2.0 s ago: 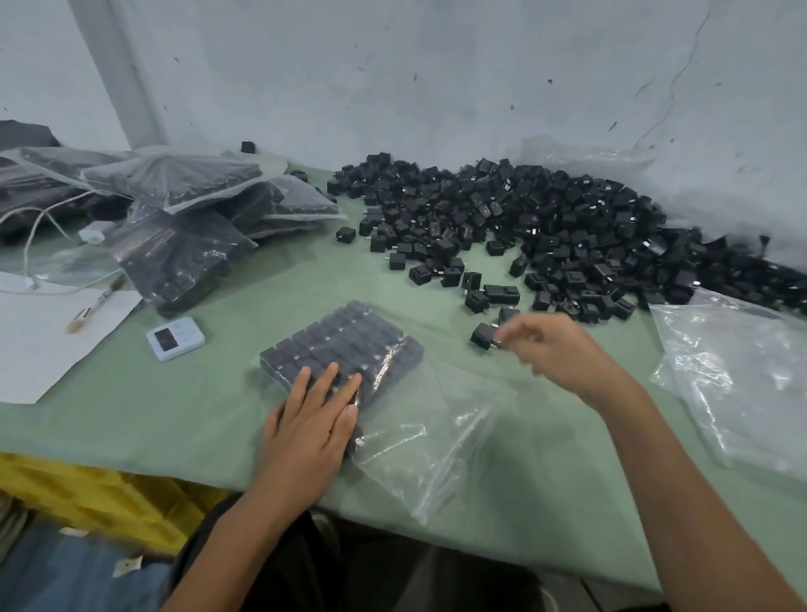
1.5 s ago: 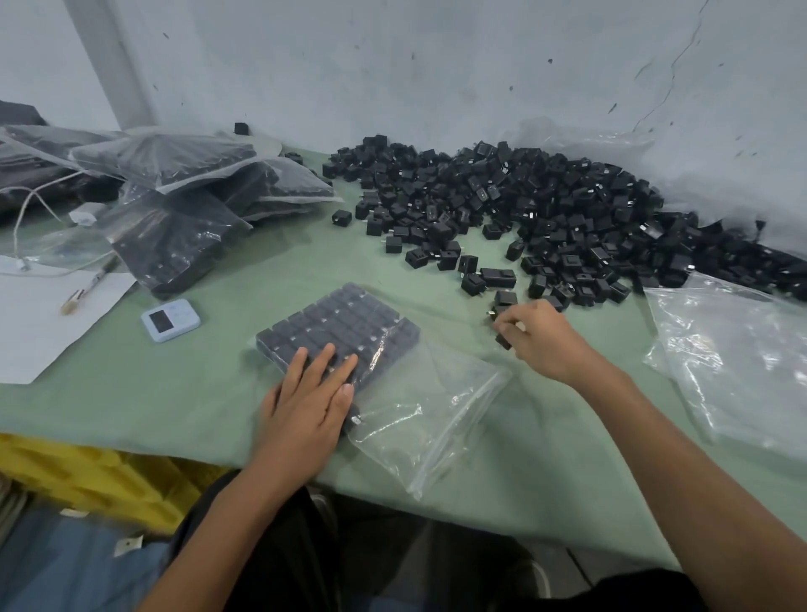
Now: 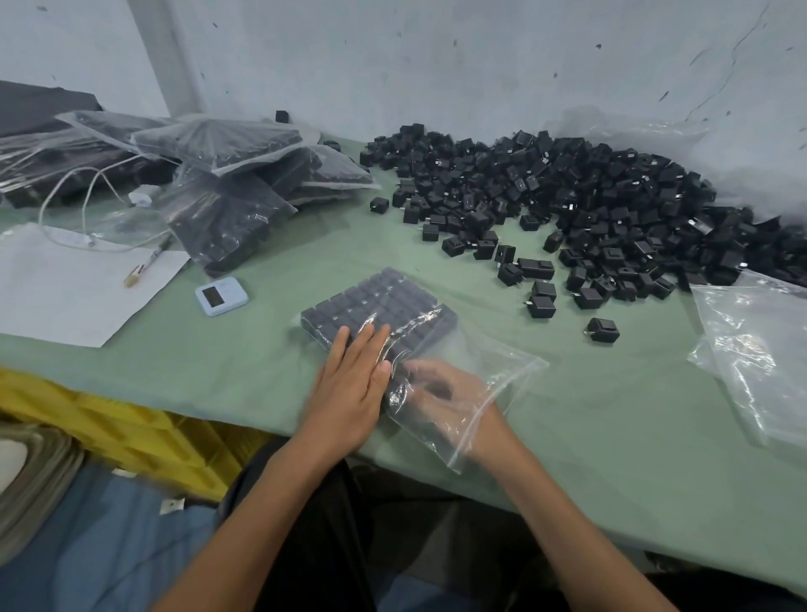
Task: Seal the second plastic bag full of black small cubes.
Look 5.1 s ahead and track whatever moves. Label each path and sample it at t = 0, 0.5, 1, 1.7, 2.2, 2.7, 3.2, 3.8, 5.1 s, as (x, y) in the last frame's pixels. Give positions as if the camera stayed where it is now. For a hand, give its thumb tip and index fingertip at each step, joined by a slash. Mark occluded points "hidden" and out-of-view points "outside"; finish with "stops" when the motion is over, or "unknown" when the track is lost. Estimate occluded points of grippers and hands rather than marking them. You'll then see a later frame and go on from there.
black cube charger: (603, 331) (603, 331) (603, 331) (602, 340) (468, 404) (441, 363) (432, 369) (420, 371) hidden
black cube charger: (541, 307) (541, 307) (541, 307) (541, 307) (541, 307) (541, 307) (541, 307) (541, 307) (566, 307)
left hand: (386, 361)/(385, 324) (387, 355)/(376, 322) (389, 355)/(375, 321) (390, 354)/(375, 320) (389, 354)/(374, 321) (388, 354)/(375, 321) (387, 355)/(374, 321) (389, 356)/(375, 321) (403, 349)/(371, 310)
right hand: (393, 390)/(388, 371) (408, 387)/(403, 371) (398, 399)/(382, 384) (585, 343)/(582, 341) (448, 424)/(445, 386) (409, 365)/(417, 354) (408, 364)/(414, 352) (421, 364)/(413, 364) (568, 302)/(568, 292)

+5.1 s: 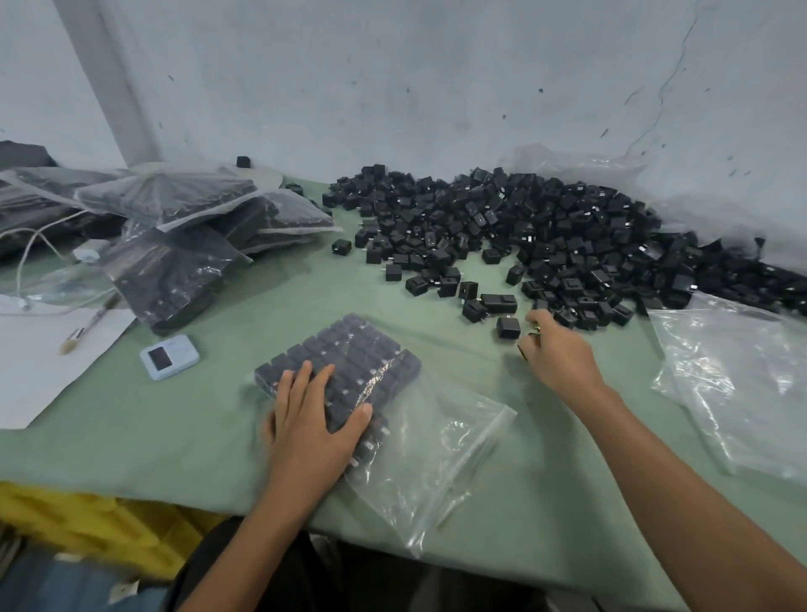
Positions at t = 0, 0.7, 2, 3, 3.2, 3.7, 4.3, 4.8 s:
black cube charger: (530, 343) (410, 415) (399, 421) hidden hidden hidden hidden hidden
black cube charger: (508, 327) (508, 327) (508, 327) (513, 322) (536, 335) (476, 494) (429, 411) (409, 405)
left hand: (365, 403)/(330, 362) (365, 402)/(330, 362) (386, 384)/(353, 353) (382, 382)/(344, 347) stops
right hand: (530, 339)/(530, 328) (424, 428)/(410, 403) (377, 426)/(381, 396) (520, 339)/(512, 325) (538, 333)/(536, 323) (475, 513)/(464, 478) (410, 409)/(409, 392) (416, 404)/(414, 383)

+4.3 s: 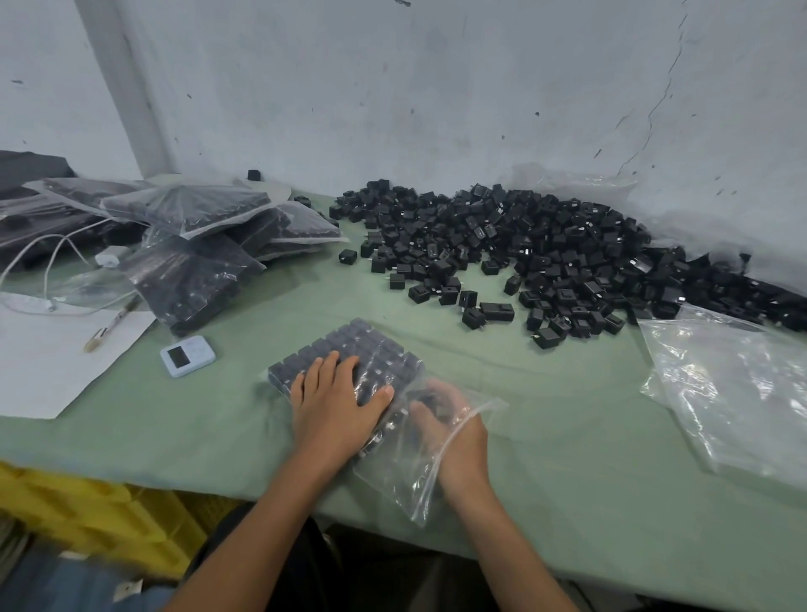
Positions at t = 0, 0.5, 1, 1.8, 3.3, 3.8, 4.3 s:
black cube charger: (431, 406) (412, 403) hidden hidden hidden hidden hidden
black cube charger: (546, 337) (546, 337) (546, 337) (550, 341) (438, 389) (428, 386) (436, 386)
left hand: (387, 382)/(353, 351) (387, 383)/(353, 352) (401, 369)/(363, 349) stops
right hand: (413, 406)/(413, 389) (418, 402)/(416, 383) (414, 414)/(393, 393) (544, 350)/(536, 338) (426, 399)/(424, 369) (422, 392)/(423, 370) (426, 381)/(424, 380)

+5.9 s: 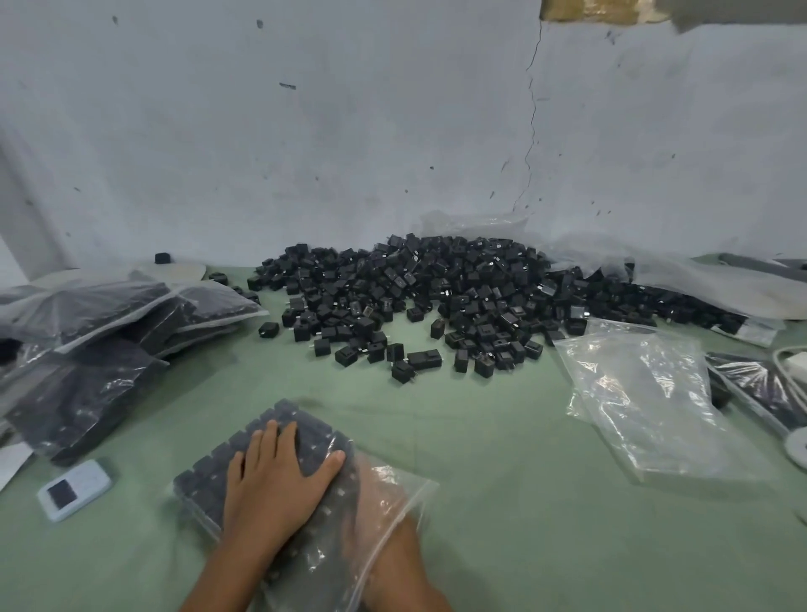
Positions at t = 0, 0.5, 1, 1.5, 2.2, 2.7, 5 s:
clear zip bag of black cubes: hidden hidden (311, 494) (307, 508) (297, 504) (300, 501) hidden
black cube charger: (402, 371) (402, 371) (403, 371) (457, 511) (366, 476) (367, 476) hidden

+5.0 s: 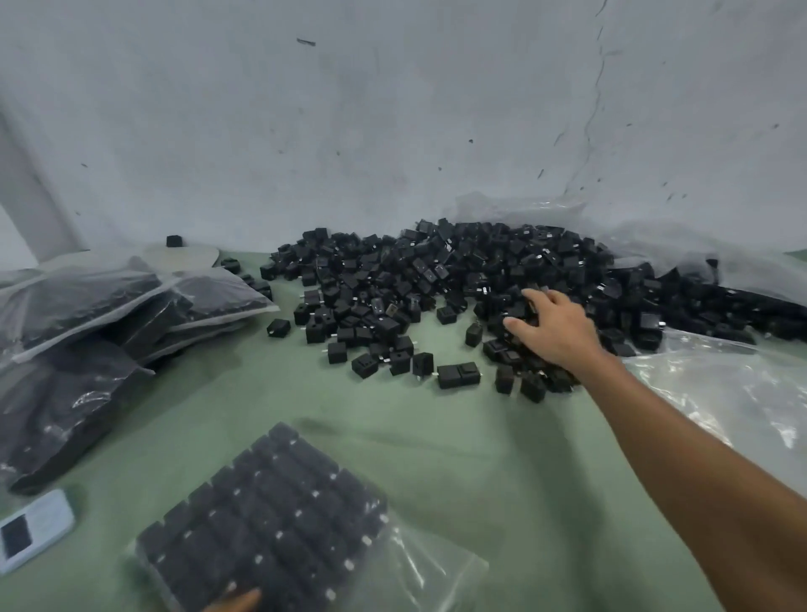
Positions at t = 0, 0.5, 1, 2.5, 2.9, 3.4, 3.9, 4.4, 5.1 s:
clear zip bag of black cubes: hidden (265, 534) hidden outside (288, 603) (292, 599) (292, 608) (294, 593) (291, 608)
black cube charger: hidden hidden hidden (497, 549) (497, 549) (497, 549) (497, 549) (497, 549) (502, 520)

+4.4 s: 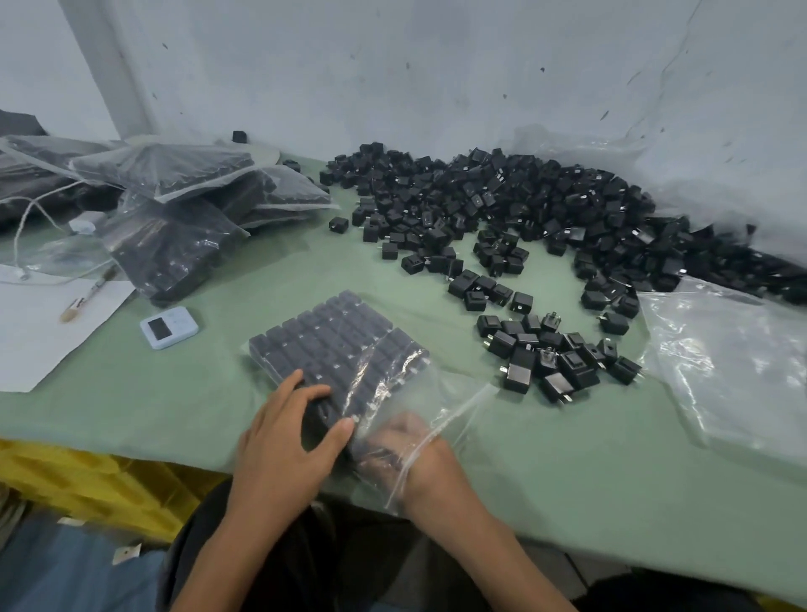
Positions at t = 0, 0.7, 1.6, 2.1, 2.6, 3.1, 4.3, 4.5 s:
black cube charger: (517, 377) (517, 375) (409, 437) (377, 441) (365, 439) (364, 438) hidden hidden
left hand: (349, 422)/(331, 391) (354, 420)/(325, 385) (351, 421)/(326, 383) (350, 420)/(326, 383) (337, 418)/(326, 384) (340, 410)/(329, 391) (362, 410)/(325, 382) (363, 410)/(326, 381)
right hand: (357, 466)/(353, 452) (507, 382)/(511, 353) (391, 446)/(386, 436) (378, 438)/(367, 414) (378, 448)/(366, 415) (388, 450)/(368, 418) (554, 399)/(550, 379) (561, 407)/(548, 397)

